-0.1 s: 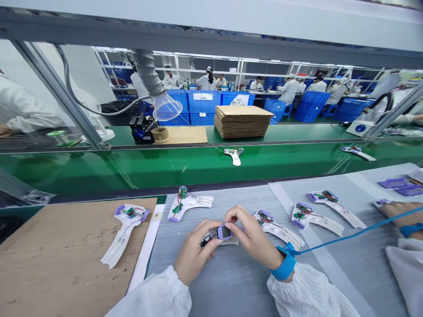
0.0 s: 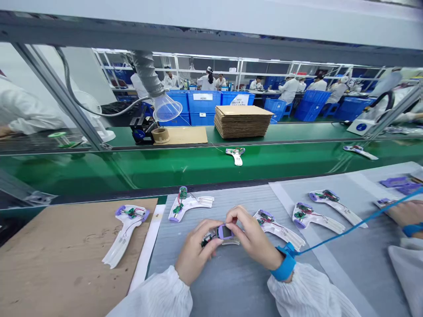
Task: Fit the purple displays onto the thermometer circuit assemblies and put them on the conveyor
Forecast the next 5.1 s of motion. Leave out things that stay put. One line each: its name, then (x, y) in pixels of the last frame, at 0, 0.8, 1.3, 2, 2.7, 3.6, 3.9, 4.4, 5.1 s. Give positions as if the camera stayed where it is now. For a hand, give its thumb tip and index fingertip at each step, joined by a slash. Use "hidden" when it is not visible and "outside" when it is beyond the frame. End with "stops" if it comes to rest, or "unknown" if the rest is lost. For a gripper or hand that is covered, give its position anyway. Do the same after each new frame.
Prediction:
white thermometer assembly with purple display: (221, 235) (212, 226) (207, 223) (200, 218) (205, 220) (203, 223) (203, 223) (203, 221) (201, 224)
white thermometer assembly with purple display: (235, 155) (246, 148) (237, 155) (232, 197) stops
left hand: (221, 236)/(224, 227) (208, 226)/(207, 214) unknown
right hand: (229, 223)/(228, 227) (242, 159)/(247, 153) (245, 163)/(244, 148) (195, 232)/(208, 200) (200, 239)/(203, 215) (196, 243)/(198, 219) (197, 242)/(201, 217) (197, 241)/(203, 216) (194, 240)/(197, 217)

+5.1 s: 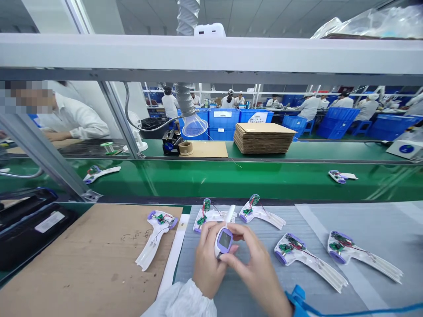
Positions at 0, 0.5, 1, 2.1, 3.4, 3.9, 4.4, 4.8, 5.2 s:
white thermometer assembly with purple display: (224, 238) (234, 256) (232, 253) (364, 199) hidden (390, 246) stops
white thermometer assembly with purple display: (99, 173) (99, 173) (99, 173) (99, 173) (99, 173) (155, 203) (209, 230) (249, 251) (244, 247)
left hand: (234, 245)/(229, 227) (249, 264)/(247, 247) (243, 260)/(243, 240) unknown
right hand: (227, 251)/(230, 228) (244, 247)/(241, 250) (248, 256)/(241, 253) (374, 200)/(375, 201) (236, 195)/(237, 183) unknown

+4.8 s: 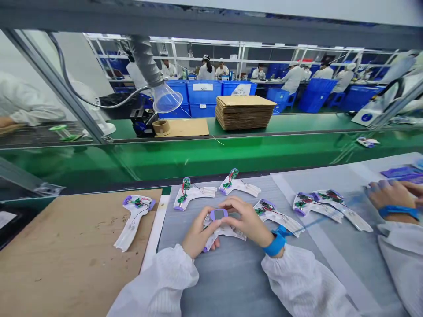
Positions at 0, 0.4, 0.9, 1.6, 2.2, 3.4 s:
white thermometer assembly with purple display: (217, 222) (214, 219) (212, 219) (218, 221) (210, 210) (208, 213)
left hand: (222, 217)/(221, 212) (221, 219)/(218, 211) (221, 219)/(218, 212) (226, 225)/(224, 216) (214, 214)/(211, 205) (219, 220)/(211, 205)
right hand: (221, 218)/(218, 212) (222, 218)/(217, 213) (222, 217)/(216, 211) (225, 212)/(224, 215) (215, 218)/(220, 203) (214, 224)/(218, 192)

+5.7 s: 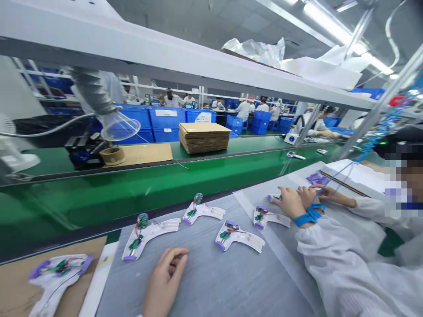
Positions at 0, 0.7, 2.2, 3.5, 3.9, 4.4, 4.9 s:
white thermometer assembly with purple display: (202, 210) (160, 286) (171, 269) (166, 267) (167, 261) (163, 268) (163, 268)
white thermometer assembly with purple display: (276, 199) (282, 210) (282, 210) (282, 210) (282, 210) hidden hidden
left hand: (190, 254)/(189, 252) (164, 249)/(180, 252) (181, 266)/(182, 256) (177, 264)/(175, 254) (172, 266)/(171, 253) (179, 271)/(164, 252) (179, 271)/(166, 255)
right hand: (269, 191)/(269, 189) (183, 274)/(170, 262) (185, 263)/(177, 257) (183, 263)/(180, 267) (172, 267)/(178, 245) (173, 281)/(177, 260) (169, 283)/(172, 256)

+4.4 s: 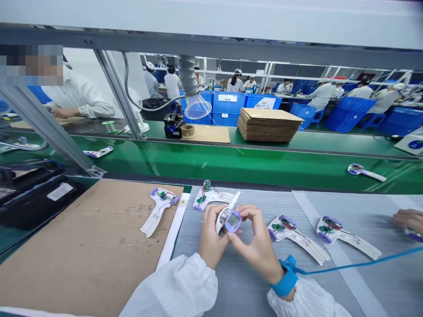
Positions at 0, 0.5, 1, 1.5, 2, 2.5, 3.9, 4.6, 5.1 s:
white thermometer assembly with purple display: (210, 195) (210, 195) (210, 195) (210, 195) (213, 189) (235, 224) (230, 226) (234, 228) (235, 229)
white thermometer assembly with purple display: (229, 218) (228, 219) (228, 219) (235, 238) (334, 194) (376, 221) (376, 221) (376, 221) hidden
left hand: (237, 227)/(228, 208) (238, 228)/(229, 211) (234, 226)/(231, 213) (244, 245)/(246, 233) (217, 192)/(208, 181) (240, 233)/(229, 208) (237, 227)/(236, 220) (238, 229)/(237, 222) (240, 232)/(239, 224)
right hand: (235, 232)/(241, 218) (231, 231)/(235, 214) (229, 231)/(235, 205) (242, 241)/(238, 232) (333, 205)/(338, 200) (297, 206)/(295, 196) (242, 226)/(234, 217) (243, 221)/(243, 219) (242, 219)/(240, 221)

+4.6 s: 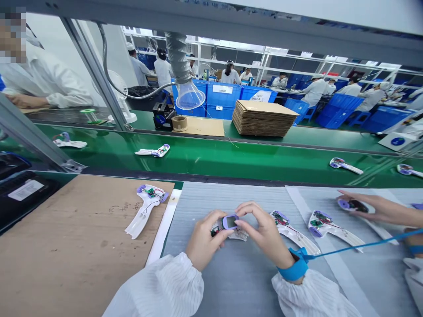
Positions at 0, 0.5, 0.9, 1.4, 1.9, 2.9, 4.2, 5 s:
white thermometer assembly with purple display: (227, 227) (228, 228) (219, 219) (219, 217) (215, 217) (216, 219) (350, 217) (372, 231)
white thermometer assembly with purple display: (156, 152) (156, 152) (156, 152) (156, 152) (156, 152) (156, 152) (229, 152) (230, 252)
left hand: (231, 228)/(230, 221) (233, 231)/(233, 223) (224, 221)/(222, 216) (217, 221)/(219, 213) (222, 224)/(214, 206) (223, 224)/(220, 212) (227, 151)/(225, 148) (230, 252)/(228, 228)
right hand: (237, 221)/(237, 219) (236, 218)/(234, 221) (232, 222)/(232, 222) (222, 217)/(232, 211) (220, 229)/(230, 218) (216, 232)/(222, 216) (352, 217)/(364, 217) (226, 228)/(223, 223)

